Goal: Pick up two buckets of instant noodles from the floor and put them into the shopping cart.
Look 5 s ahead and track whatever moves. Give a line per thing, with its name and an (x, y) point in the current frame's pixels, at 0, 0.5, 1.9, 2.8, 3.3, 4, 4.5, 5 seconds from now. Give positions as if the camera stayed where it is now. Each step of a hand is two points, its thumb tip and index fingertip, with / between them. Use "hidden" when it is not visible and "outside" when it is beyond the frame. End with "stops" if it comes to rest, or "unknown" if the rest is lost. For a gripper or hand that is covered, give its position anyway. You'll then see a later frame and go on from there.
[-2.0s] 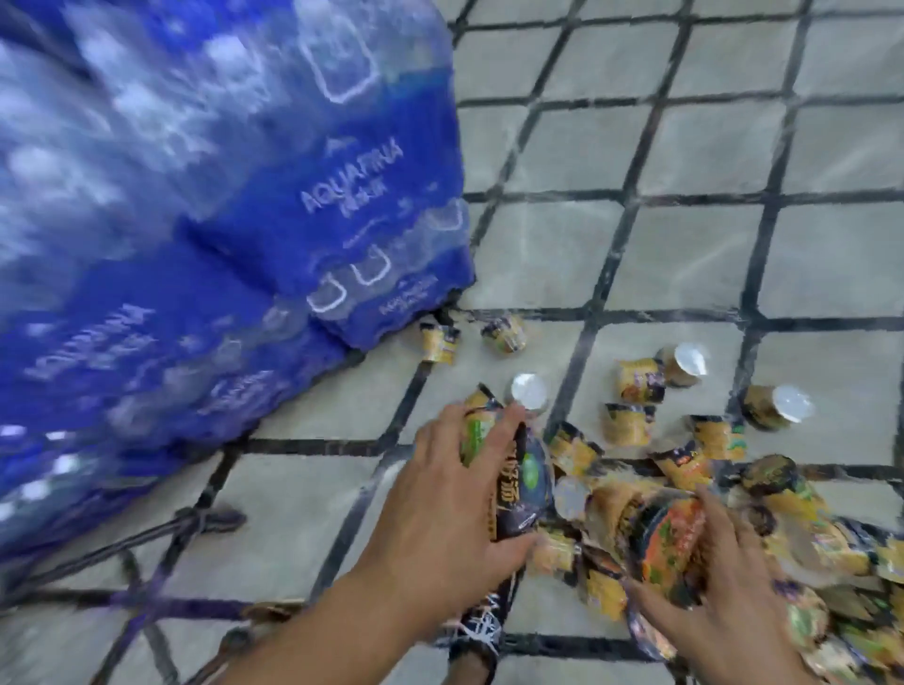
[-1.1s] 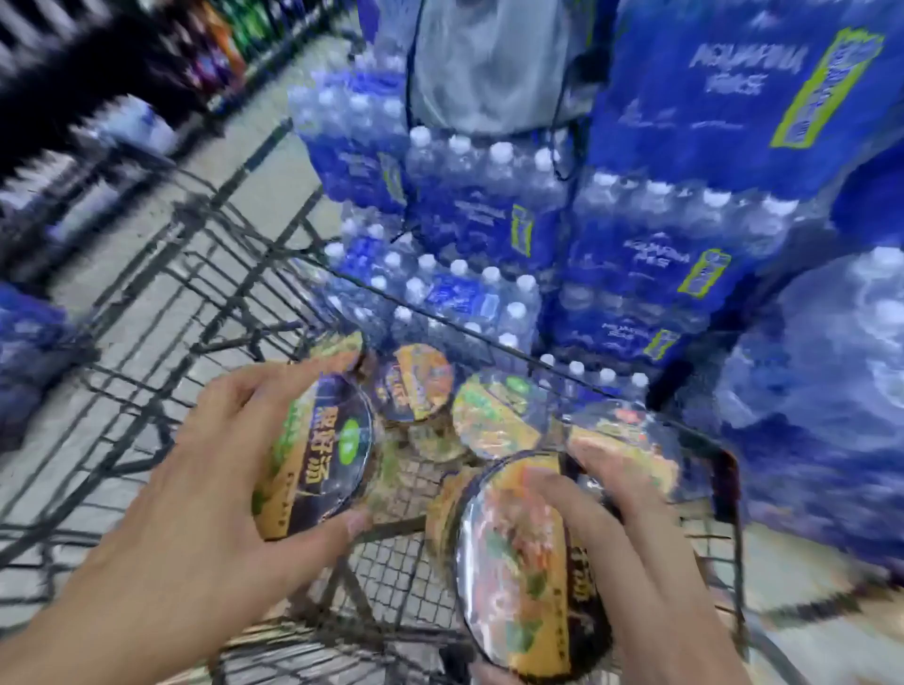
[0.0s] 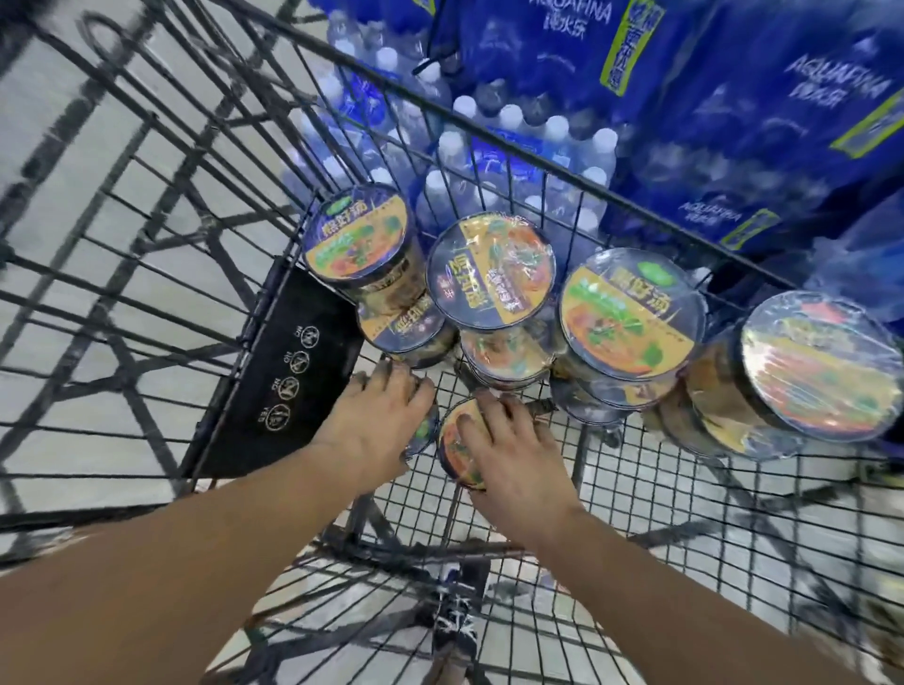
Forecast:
yellow instant noodle bucket with green label: (420, 428) (408, 418) hidden hidden (395, 411) stops
yellow instant noodle bucket with dark lid: (460, 442) (470, 432) hidden hidden (485, 429) stops
yellow instant noodle bucket with dark lid: hidden hidden outside outside outside (329, 554) (375, 557) (383, 552)
yellow instant noodle bucket with dark lid: hidden hidden outside outside outside (512, 562) (442, 559) (455, 544)
left hand: (405, 466)/(419, 385) (412, 464)/(421, 370) outside outside outside (376, 644)/(366, 436) (343, 576)/(410, 497) (396, 538)/(429, 471)
right hand: (476, 495)/(467, 422) (461, 485)/(481, 417) outside outside outside (466, 661)/(503, 466) (467, 598)/(426, 502) (478, 585)/(453, 490)

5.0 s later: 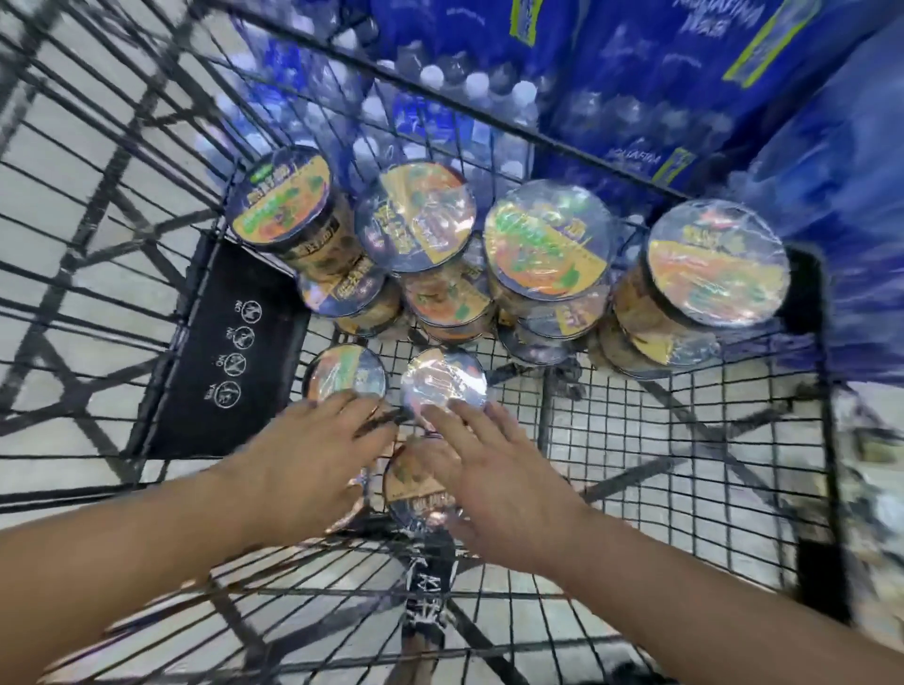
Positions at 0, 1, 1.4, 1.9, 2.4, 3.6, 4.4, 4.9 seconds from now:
yellow instant noodle bucket with dark lid: (832, 592) (832, 592) (832, 592) (841, 610) (851, 597) (323, 477) (335, 371) hidden
yellow instant noodle bucket with dark lid: outside outside outside outside outside (641, 492) (425, 378) hidden
left hand: (361, 486)/(388, 421) outside outside (850, 636)/outside (873, 632)/(896, 595) (408, 661)/(344, 367) (334, 423)/(318, 336) outside
right hand: (446, 519)/(411, 434) outside outside outside outside (642, 638)/(648, 436) (406, 437)/(428, 366) outside

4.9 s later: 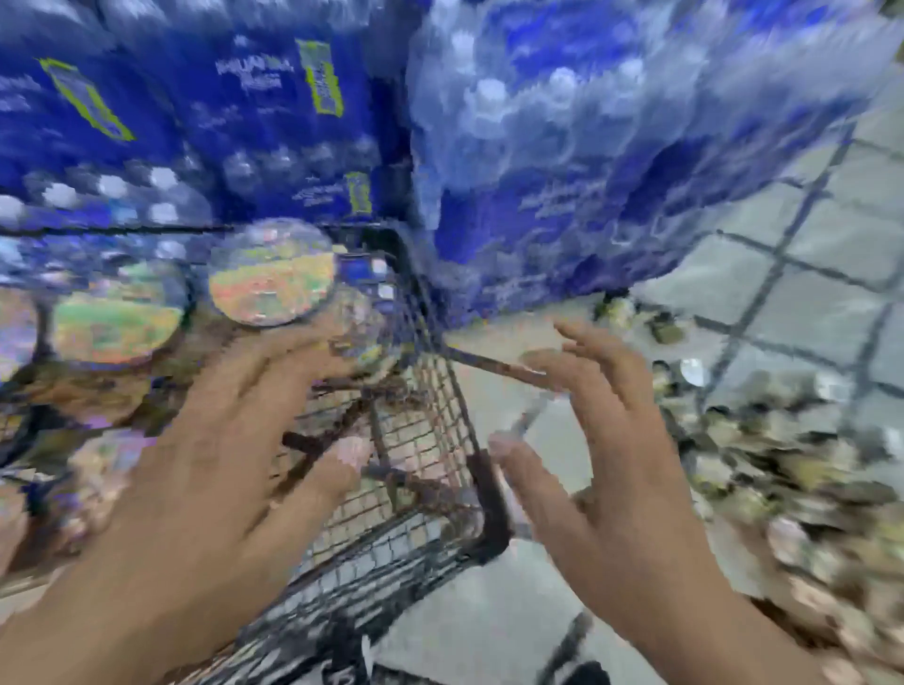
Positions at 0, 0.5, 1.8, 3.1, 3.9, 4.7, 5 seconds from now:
yellow instant noodle bucket with red label: (758, 509) (758, 509) (753, 511) (483, 629) outside hidden hidden
yellow instant noodle bucket with green label: (892, 604) (892, 604) (880, 595) (683, 472) (93, 644) hidden hidden
left hand: (352, 442)/(354, 372) outside (779, 512)/(745, 487) (566, 619)/(425, 489) outside (490, 489)/(400, 418) (883, 521)/(827, 434)
right hand: (498, 437)/(516, 369) outside (858, 599)/outside (665, 602)/(619, 374) outside/(4, 616) (544, 457)/(548, 390) (895, 534)/(895, 481)

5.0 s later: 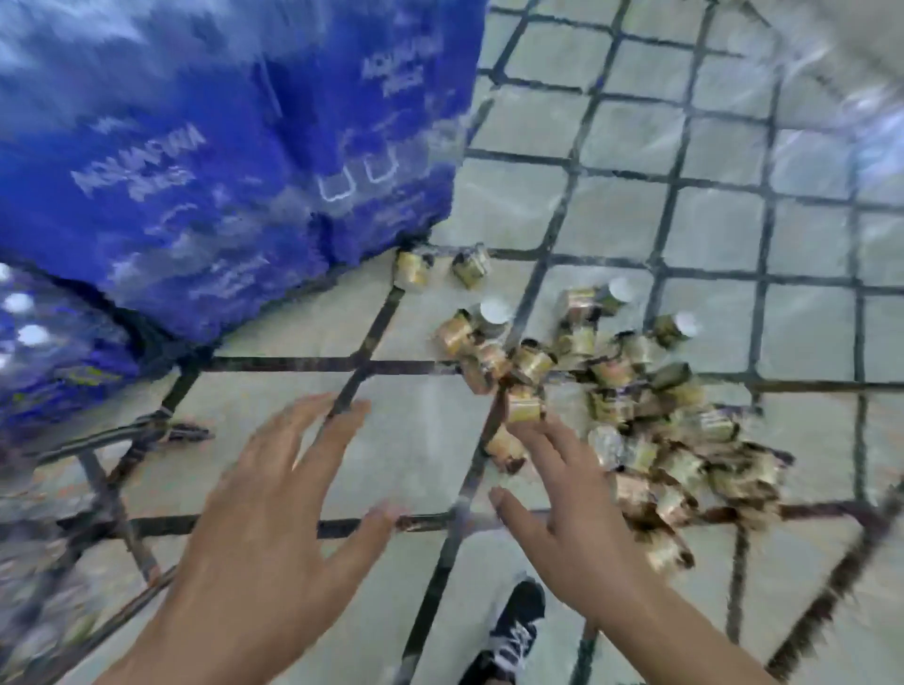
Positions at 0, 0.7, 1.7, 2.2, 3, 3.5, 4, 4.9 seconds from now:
yellow instant noodle bucket with red label: (484, 364) (484, 364) (471, 337) outside outside outside hidden hidden
yellow instant noodle bucket with dark lid: (606, 446) (606, 446) (580, 392) outside outside outside hidden hidden
left hand: (390, 507)/(365, 405) (525, 396)/(490, 373) (495, 354)/(467, 288) unknown
right hand: (494, 482)/(505, 416) (616, 465)/(641, 422) (562, 419)/(576, 348) outside unknown

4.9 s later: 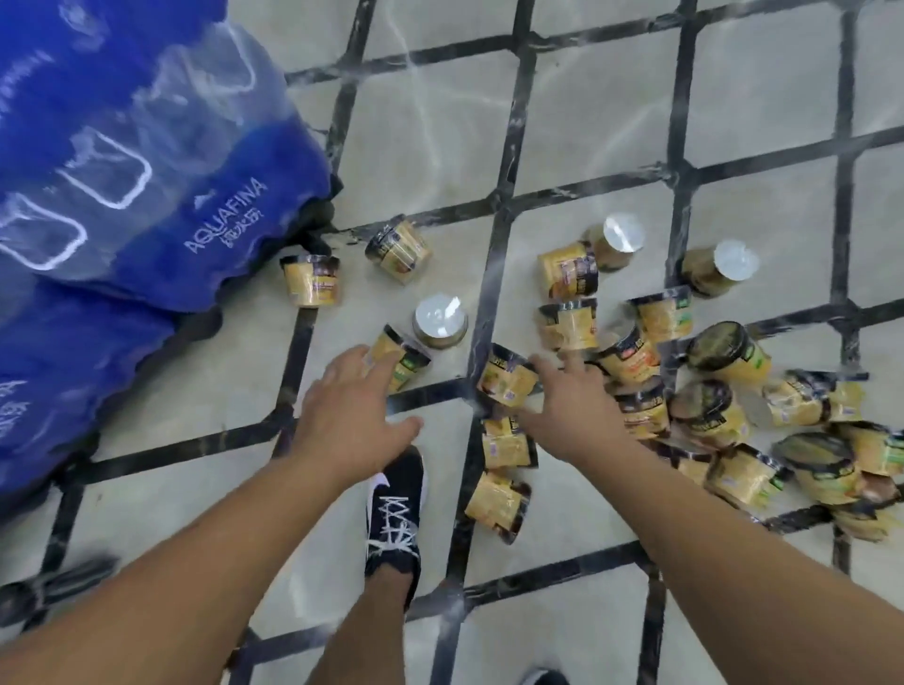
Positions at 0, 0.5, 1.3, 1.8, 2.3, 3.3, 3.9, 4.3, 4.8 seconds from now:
yellow instant noodle bucket with green label: (400, 357) (417, 351) outside hidden hidden hidden hidden hidden hidden
yellow instant noodle bucket with green label: (507, 376) (503, 376) outside hidden hidden hidden hidden hidden hidden
left hand: (422, 414)/(396, 348) (430, 358)/(409, 310) outside unknown
right hand: (511, 405)/(536, 355) (490, 368)/(522, 357) outside unknown

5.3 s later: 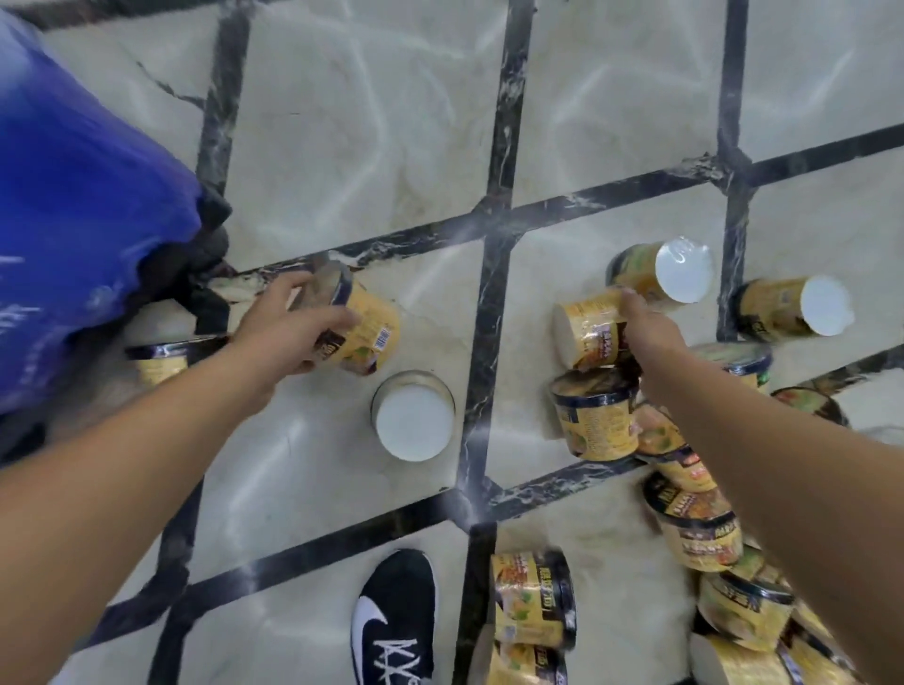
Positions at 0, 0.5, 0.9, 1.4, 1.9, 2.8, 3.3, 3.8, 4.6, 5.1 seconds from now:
yellow instant noodle bucket with green label: (350, 319) (164, 605) hidden hidden hidden hidden hidden hidden hidden hidden
yellow instant noodle bucket with dark lid: (593, 332) outside hidden hidden hidden hidden hidden hidden hidden hidden
left hand: (359, 313)/(321, 277) outside unknown
right hand: (622, 283)/(613, 322) outside/(554, 522) unknown

